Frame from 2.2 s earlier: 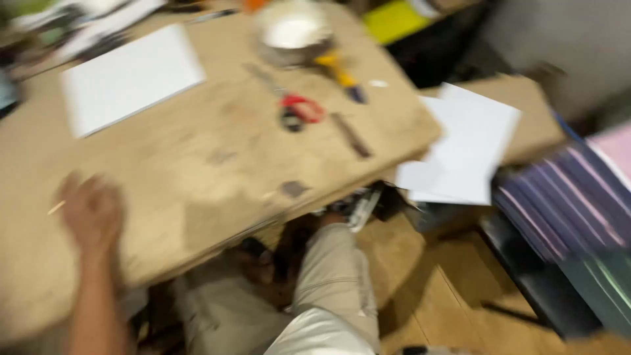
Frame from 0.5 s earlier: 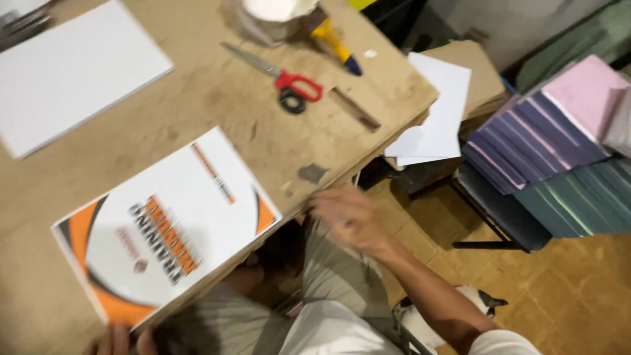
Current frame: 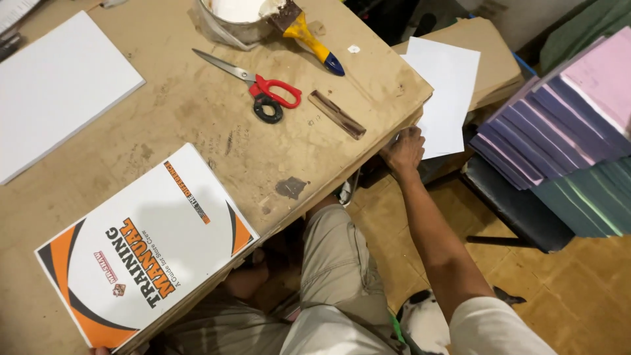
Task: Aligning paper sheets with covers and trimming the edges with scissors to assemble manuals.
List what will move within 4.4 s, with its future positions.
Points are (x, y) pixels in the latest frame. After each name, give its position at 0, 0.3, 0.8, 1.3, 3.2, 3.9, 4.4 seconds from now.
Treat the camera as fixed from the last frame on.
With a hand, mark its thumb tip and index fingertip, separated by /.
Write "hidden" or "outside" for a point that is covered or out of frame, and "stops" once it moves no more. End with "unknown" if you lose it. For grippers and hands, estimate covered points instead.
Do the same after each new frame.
white paper sheet: (442, 94) (442, 93) (435, 225) (203, 322) hidden (162, 278) (57, 278)
white paper sheet: hidden hidden hidden hidden (159, 287) (172, 345) hidden
right hand: (382, 145)/(400, 128) (406, 128)/(405, 129) (516, 172)/(509, 152) (311, 273)/(303, 226) unknown

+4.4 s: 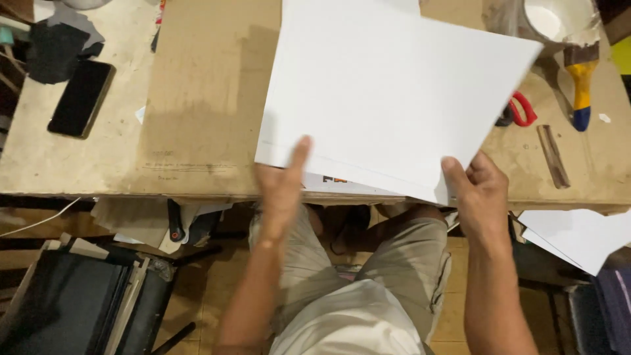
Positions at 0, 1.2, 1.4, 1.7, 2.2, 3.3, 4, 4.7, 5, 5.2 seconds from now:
white paper sheet: (389, 99) (364, 133) (364, 132) (363, 133) (366, 133) (360, 133) (363, 134) (370, 137) stops
left hand: (318, 142)/(307, 136) (290, 191)/(279, 165) (292, 191)/(279, 169) (292, 192)/(280, 174) (289, 198)/(280, 176) (289, 213)/(276, 189) (288, 216)/(281, 197) (284, 204)/(280, 191) stops
right hand: (445, 158)/(450, 144) (467, 181)/(464, 163) (464, 181)/(462, 160) (463, 183)/(464, 163) (464, 183)/(463, 164) (457, 195)/(460, 178) (453, 197)/(461, 191) (465, 203)/(474, 195) (458, 201)/(468, 193) (458, 202)/(467, 193)

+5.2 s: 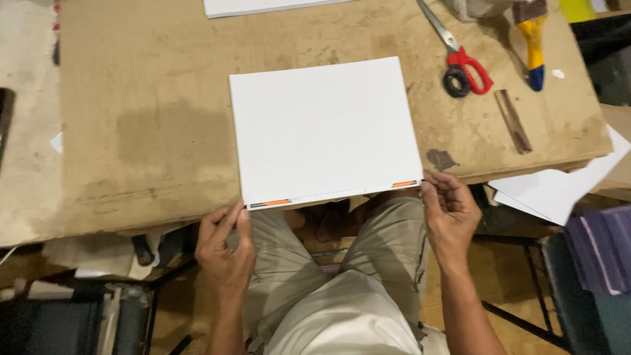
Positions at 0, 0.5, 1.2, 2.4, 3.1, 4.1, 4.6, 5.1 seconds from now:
left hand: (244, 213)/(240, 201) (245, 214)/(241, 200) (248, 206)/(238, 193) (248, 209)/(241, 192) (248, 208)/(240, 191) (339, 159)/(342, 140) (330, 178)/(335, 150) (344, 187)/(345, 138)

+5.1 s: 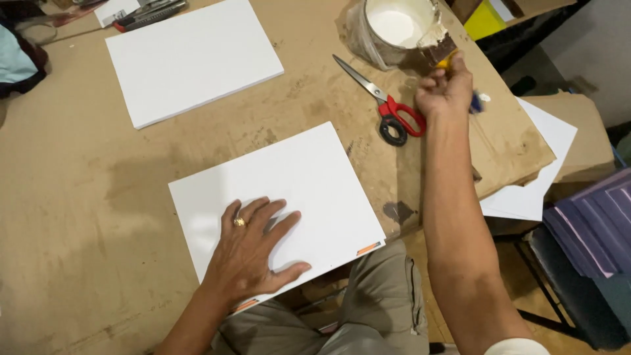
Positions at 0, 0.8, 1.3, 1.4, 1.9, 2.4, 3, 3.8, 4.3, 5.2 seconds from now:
glue brush with yellow and blue handle: (452, 65) (439, 11) (468, 9) (467, 14) (495, 65) (361, 306) (384, 288) (319, 322) (341, 309) outside
left hand: (307, 267)/(295, 218) (312, 260)/(297, 218) (309, 259)/(296, 219) (308, 259)/(295, 219) (306, 261)/(294, 221) (293, 258)/(291, 221) (282, 245)/(287, 216) (273, 235)/(288, 219) (279, 235)/(283, 212) (278, 234)/(280, 211)
right hand: (457, 53)/(455, 55) outside outside/(484, 4) (457, 10)/(467, 16) (469, 67)/(476, 65) (337, 309)/(340, 298) (364, 292)/(372, 276) (310, 314)/(312, 300) (322, 300)/(327, 289) outside

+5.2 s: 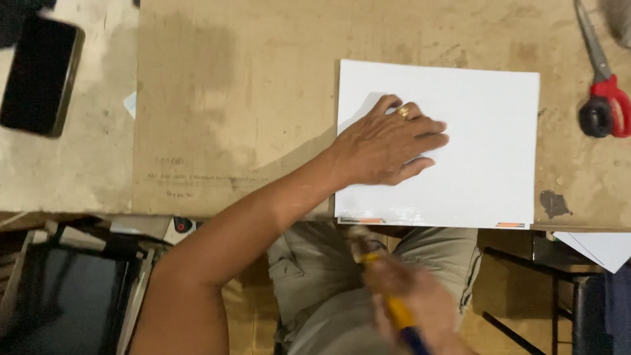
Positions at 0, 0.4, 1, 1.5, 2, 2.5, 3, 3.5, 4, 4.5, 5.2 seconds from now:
white paper sheet: (438, 144) (438, 144) (438, 144) (438, 144) (438, 144) (438, 144) (456, 148) (492, 113) (627, 79) (630, 84) outside
white paper sheet: hidden hidden hidden hidden hidden hidden hidden (445, 217) (448, 156) (454, 155) (160, 148)
glue brush with yellow and blue handle: (386, 291) (337, 283) (533, 254) (559, 249) outside outside stops
left hand: (428, 163)/(441, 142) (429, 163)/(439, 143) (428, 181)/(445, 141) (428, 189)/(436, 143) (425, 159)/(429, 132) (420, 163)/(421, 134) (420, 165)/(422, 135) (367, 74)/(378, 50) (377, 132)/(360, 67) (394, 111)/(339, 26) (78, 172)/(57, 146)
right hand: (375, 297)/(364, 269) (325, 276)/(327, 253) (495, 243)/(500, 243) (519, 232)/(529, 227) outside (586, 58)/(580, 48) (565, 80)/(584, 33) (570, 128)/(567, 115) (616, 144)/(603, 125) outside/(613, 127) (620, 145)/(615, 145)

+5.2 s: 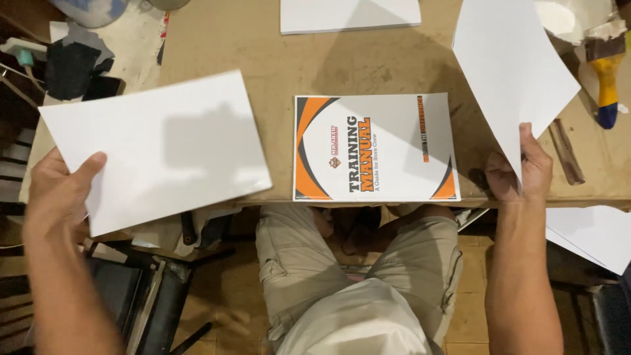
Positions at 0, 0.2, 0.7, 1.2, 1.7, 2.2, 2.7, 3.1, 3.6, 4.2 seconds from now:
white paper sheet: (513, 74) (502, 74) (513, 90) (451, 83) (412, 121) (393, 136) (382, 141) (372, 145) (371, 149) (374, 135)
white paper sheet: (163, 150) (164, 156) (173, 159) stops
left hand: (106, 162)/(96, 147) (100, 143)/(60, 127) (525, 265)/(506, 105) (317, 84)/(333, 60) (299, 221)/(285, 179) (305, 208)/(296, 191) (304, 205)/(295, 195) (305, 207)/(298, 195) (306, 207)/(298, 197) (311, 193)/(302, 183)
right hand: (523, 124)/(519, 125) (525, 123)/(516, 115) (505, 167)/(546, 161) (594, 133)/(582, 148) (472, 147)/(471, 153) (456, 149)/(455, 156) (449, 148)/(450, 156) (448, 159)/(449, 141) (451, 205)/(451, 194) (456, 189)/(449, 189)

